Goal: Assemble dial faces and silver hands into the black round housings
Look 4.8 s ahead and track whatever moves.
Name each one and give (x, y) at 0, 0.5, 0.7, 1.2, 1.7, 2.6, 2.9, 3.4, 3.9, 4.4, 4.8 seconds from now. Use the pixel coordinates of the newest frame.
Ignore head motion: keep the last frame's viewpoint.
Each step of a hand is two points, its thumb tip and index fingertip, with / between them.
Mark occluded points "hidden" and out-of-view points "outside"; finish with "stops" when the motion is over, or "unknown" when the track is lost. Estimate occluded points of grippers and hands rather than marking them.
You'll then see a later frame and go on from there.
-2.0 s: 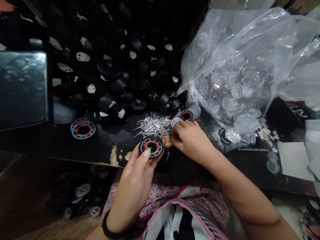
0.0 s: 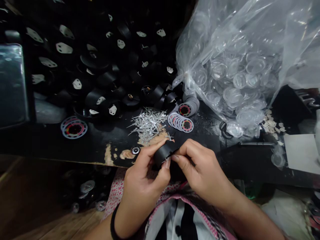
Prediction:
black round housing with dial face: (165, 152) (177, 152) (180, 151) (195, 156) (192, 156) (187, 151) (182, 151) (174, 147) (177, 151) (181, 148) (170, 151)
silver gauge hand: (174, 149) (178, 150) (179, 151) (194, 154) (191, 153) (187, 152) (183, 152) (179, 152) (176, 151) hidden hidden
metal rod tool: (257, 143) (257, 143) (257, 143) (206, 156) (232, 152) (261, 147) stops
clear plastic cover: hidden hidden hidden hidden hidden hidden hidden hidden (222, 98) (181, 147) (171, 154)
right hand: (173, 155)/(179, 166) (249, 141)/(244, 150) (269, 137)/(264, 133) (216, 158)/(210, 173) (211, 167)/(208, 169) unknown

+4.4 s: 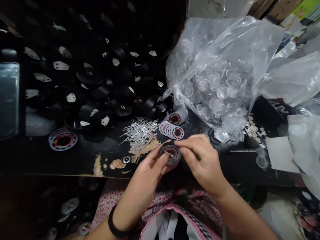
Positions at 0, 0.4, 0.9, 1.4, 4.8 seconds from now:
black round housing with dial face: (170, 155) (160, 159) hidden hidden hidden
clear plastic cover: (170, 154) (161, 161) hidden hidden hidden
black smartphone: (9, 100) (9, 100) (9, 100) outside outside
left hand: (170, 151)/(171, 142) (167, 157)/(168, 143) outside (29, 96)/outside outside
right hand: (177, 151)/(171, 148) (167, 138)/(166, 155) (148, 152)/(146, 159) (154, 153)/(152, 162) unknown

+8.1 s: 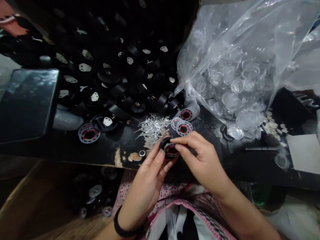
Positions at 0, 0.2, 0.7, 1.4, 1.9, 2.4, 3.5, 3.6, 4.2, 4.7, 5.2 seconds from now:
black round housing: (169, 147) (172, 149) (171, 155) (147, 149) (155, 148) (169, 146) (163, 146) (176, 152) (201, 158) stops
red and grey dial face: (172, 150) (175, 151) (171, 159) (147, 149) (155, 148) (170, 148) (162, 147) (176, 152) (201, 158) stops
silver gauge hand: hidden hidden hidden hidden (172, 143) (170, 149) (164, 148) (177, 152) (199, 157) stops
metal rod tool: (260, 149) (260, 149) (260, 149) (260, 149) (260, 149) (260, 149) (260, 149) (260, 149) (208, 157) (212, 156) (217, 156)
left hand: (163, 147)/(166, 139) (168, 152)/(168, 140) (175, 160)/(173, 150) (150, 148)/(152, 144) (154, 148)/(157, 140) (171, 148)/(170, 138) (167, 146)/(167, 141) (176, 148)/(176, 144) (198, 153)/(202, 153) stops
right hand: (180, 145)/(172, 143) (177, 145)/(180, 145) (176, 155)/(178, 149) (168, 138)/(170, 140) (173, 147)/(175, 150) (175, 150)/(176, 155) (235, 149)/(234, 154) (282, 144)/(273, 139) (225, 153)/(226, 163) unknown

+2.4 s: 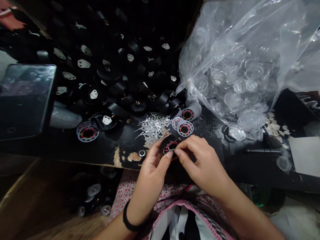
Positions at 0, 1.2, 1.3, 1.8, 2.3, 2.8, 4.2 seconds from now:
black round housing: (170, 146) (163, 146) (177, 152) (202, 159) (202, 159) (203, 157) (191, 148)
red and grey dial face: (170, 148) (169, 147) (182, 153) (205, 158) (203, 158) (205, 157) (195, 147)
silver gauge hand: (171, 150) (165, 149) (178, 153) (201, 158) (202, 158) (202, 157) hidden
metal rod tool: (263, 151) (263, 151) (263, 151) (210, 158) (215, 158) (219, 158) (270, 151)
left hand: (172, 149)/(171, 138) (168, 147)/(168, 141) (177, 149)/(177, 144) (199, 154)/(203, 154) (199, 154)/(201, 154) (201, 155)/(203, 154) (187, 149)/(187, 144)
right hand: (177, 151)/(177, 156) (239, 151)/(238, 156) (286, 147)/(277, 142) (228, 155)/(229, 165) unknown

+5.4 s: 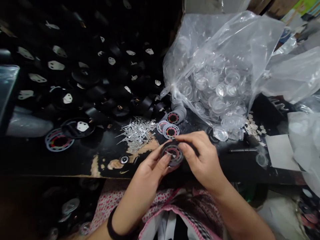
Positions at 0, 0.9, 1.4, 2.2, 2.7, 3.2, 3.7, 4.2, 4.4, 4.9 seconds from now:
black round housing: (172, 154) (170, 160) (135, 184) hidden hidden hidden hidden hidden hidden hidden
black round housing: (78, 128) (78, 128) (78, 128) (129, 156) (143, 154) (142, 151) (157, 145) (158, 153) (154, 166) (136, 152)
red and grey dial face: (171, 131) (171, 131) (171, 131) (171, 131) (173, 132) (175, 132) (161, 146) (158, 157) (152, 156) (135, 153)
clear plastic cover: (173, 153) (171, 163) (135, 188) hidden hidden hidden hidden hidden hidden hidden
left hand: (172, 152)/(173, 142) (175, 161)/(176, 145) (132, 188)/(135, 172) (135, 163)/(117, 137) (136, 152)/(140, 147) (128, 143)/(147, 139) (151, 146)/(155, 136) (160, 158)/(161, 145) (154, 168)/(156, 156) (134, 151)/(137, 145)
right hand: (178, 145)/(173, 145) (175, 136)/(174, 152) (142, 156)/(151, 160) (134, 157)/(139, 153) (172, 135)/(172, 125) (177, 130)/(171, 130) (167, 141)/(160, 137) (163, 153)/(167, 147) (162, 160)/(158, 155) (154, 149)/(156, 150)

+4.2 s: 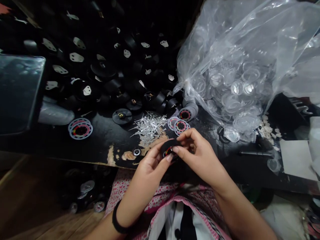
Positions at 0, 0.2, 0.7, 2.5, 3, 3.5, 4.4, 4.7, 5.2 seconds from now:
black round housing: (170, 149) (165, 160) (148, 147) hidden (194, 151) (189, 148) (202, 137) (189, 137) (182, 136)
red and grey dial face: (170, 153) (164, 151) (148, 147) hidden (192, 152) (188, 147) (200, 137) (188, 139) (181, 137)
silver gauge hand: hidden hidden hidden hidden hidden hidden (193, 139) (187, 139) (177, 140)
left hand: (172, 153)/(172, 141) (165, 163)/(167, 151) (147, 145)/(150, 139) unknown
right hand: (175, 149)/(179, 144) (173, 156)/(170, 151) (165, 145)/(167, 145) (282, 149)/(270, 146) (205, 150)/(200, 164) (187, 158)/(186, 169) (227, 145)/(220, 141) (190, 139)/(189, 144) (201, 119)/(197, 118)

